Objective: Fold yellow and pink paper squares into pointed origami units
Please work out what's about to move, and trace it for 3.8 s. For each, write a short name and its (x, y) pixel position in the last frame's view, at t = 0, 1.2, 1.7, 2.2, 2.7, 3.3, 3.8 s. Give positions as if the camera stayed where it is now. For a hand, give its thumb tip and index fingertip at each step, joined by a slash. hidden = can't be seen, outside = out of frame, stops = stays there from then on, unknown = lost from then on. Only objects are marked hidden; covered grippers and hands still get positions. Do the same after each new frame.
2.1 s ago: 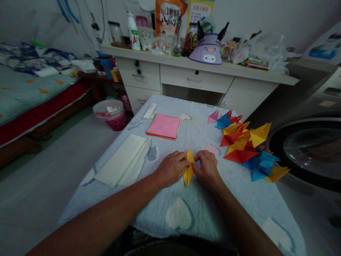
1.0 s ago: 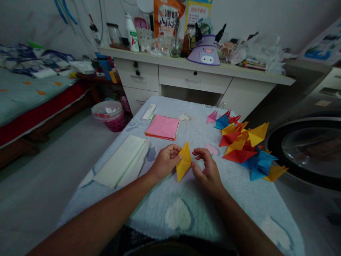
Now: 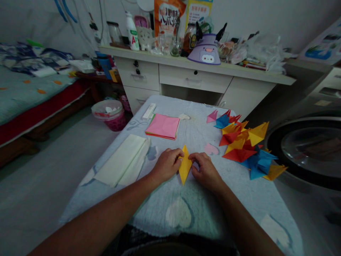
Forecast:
yellow origami unit: (185, 165) (184, 157) (184, 156) (183, 155) (184, 156) (184, 157) (183, 164)
left hand: (180, 160)/(184, 158) (181, 158)/(179, 161) (180, 158)/(176, 160) (180, 161)/(177, 159) (178, 160)/(176, 159) (177, 159)/(179, 155) (177, 161)/(181, 155)
right hand: (194, 167)/(188, 160) (190, 160)/(189, 162) (189, 160)/(187, 159) (186, 162)/(184, 162) (187, 162)/(188, 153) (193, 164)/(189, 153) (191, 163)/(188, 157)

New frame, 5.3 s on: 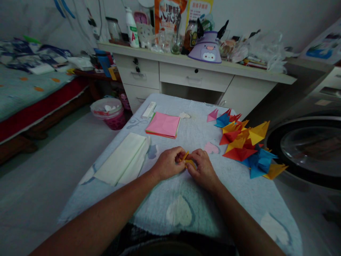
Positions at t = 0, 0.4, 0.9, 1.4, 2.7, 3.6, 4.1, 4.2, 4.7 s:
yellow origami unit: (188, 161) (187, 159) (188, 159) (189, 163) (185, 169) stops
left hand: (182, 163)/(185, 159) (178, 160)/(185, 154) (182, 161)/(188, 148) (186, 160)/(189, 159) (187, 159)/(188, 160) (189, 161)/(191, 162) stops
right hand: (188, 163)/(186, 161) (189, 161)/(190, 161) (195, 160)/(193, 158) (194, 158)/(192, 159) (190, 160)/(191, 162) (192, 160)/(193, 164) stops

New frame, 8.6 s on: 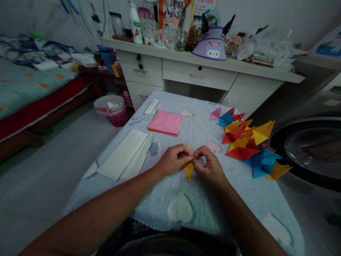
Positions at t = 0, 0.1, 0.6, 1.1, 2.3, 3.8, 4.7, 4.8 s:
yellow origami unit: (189, 167) (189, 167) (189, 167) (189, 168) (189, 167) (189, 161) (199, 160) (195, 163)
left hand: (191, 158)/(192, 159) (191, 158)/(192, 159) (191, 158)/(192, 159) (191, 159)/(193, 160) (191, 157)/(192, 158) (188, 157)/(189, 147) (195, 165)/(192, 148) (194, 163)/(191, 148)
right hand: (194, 160)/(195, 159) (195, 159)/(195, 159) (196, 159)/(197, 161) (196, 159)/(197, 161) (199, 161)/(196, 157) (193, 161)/(187, 158) (206, 152)/(205, 152) (201, 155)/(200, 154)

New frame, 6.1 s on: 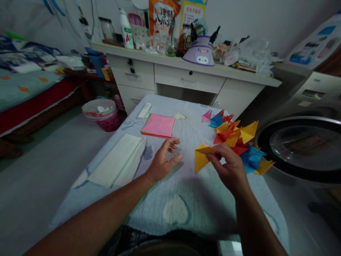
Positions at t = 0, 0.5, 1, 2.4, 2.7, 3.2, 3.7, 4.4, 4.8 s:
yellow origami unit: (203, 156) (264, 156) hidden (261, 160) stops
pink paper square: (159, 125) (159, 125) (159, 125) (159, 125) (161, 124) (160, 125) (162, 125) (175, 121) (187, 144)
left hand: (181, 156)/(179, 141) (181, 158)/(181, 146) (181, 158)/(181, 146) (168, 147)/(172, 140) (164, 139)/(163, 132) (161, 138)/(164, 137) (162, 136)/(161, 138) (166, 128)/(167, 128) (173, 138)/(174, 135)
right hand: (209, 155)/(208, 156) (272, 160)/(273, 163) unknown

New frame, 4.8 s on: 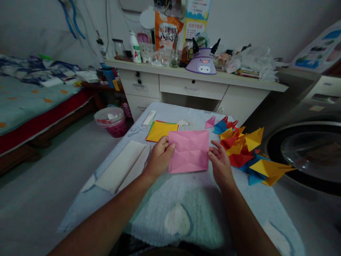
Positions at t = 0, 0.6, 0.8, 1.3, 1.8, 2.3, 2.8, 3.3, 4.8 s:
pink paper square: (189, 151) (190, 165) (189, 165) (189, 164) (187, 155) (191, 154) (189, 150) (190, 152) (188, 159)
left hand: (176, 145)/(177, 142) (176, 165)/(183, 159) (179, 168)/(185, 165) (176, 165)/(185, 164) (184, 175)/(186, 161) (178, 160)/(181, 159) (178, 158)/(177, 156) (179, 155)/(176, 149) (177, 152)/(176, 156)
right hand: (209, 152)/(212, 142) (202, 160)/(203, 151) (197, 168)/(197, 160) (203, 180)/(194, 165) (202, 165)/(200, 163) (204, 167)/(202, 151) (201, 161)/(201, 160) (201, 158)/(200, 155) (203, 156)/(202, 160)

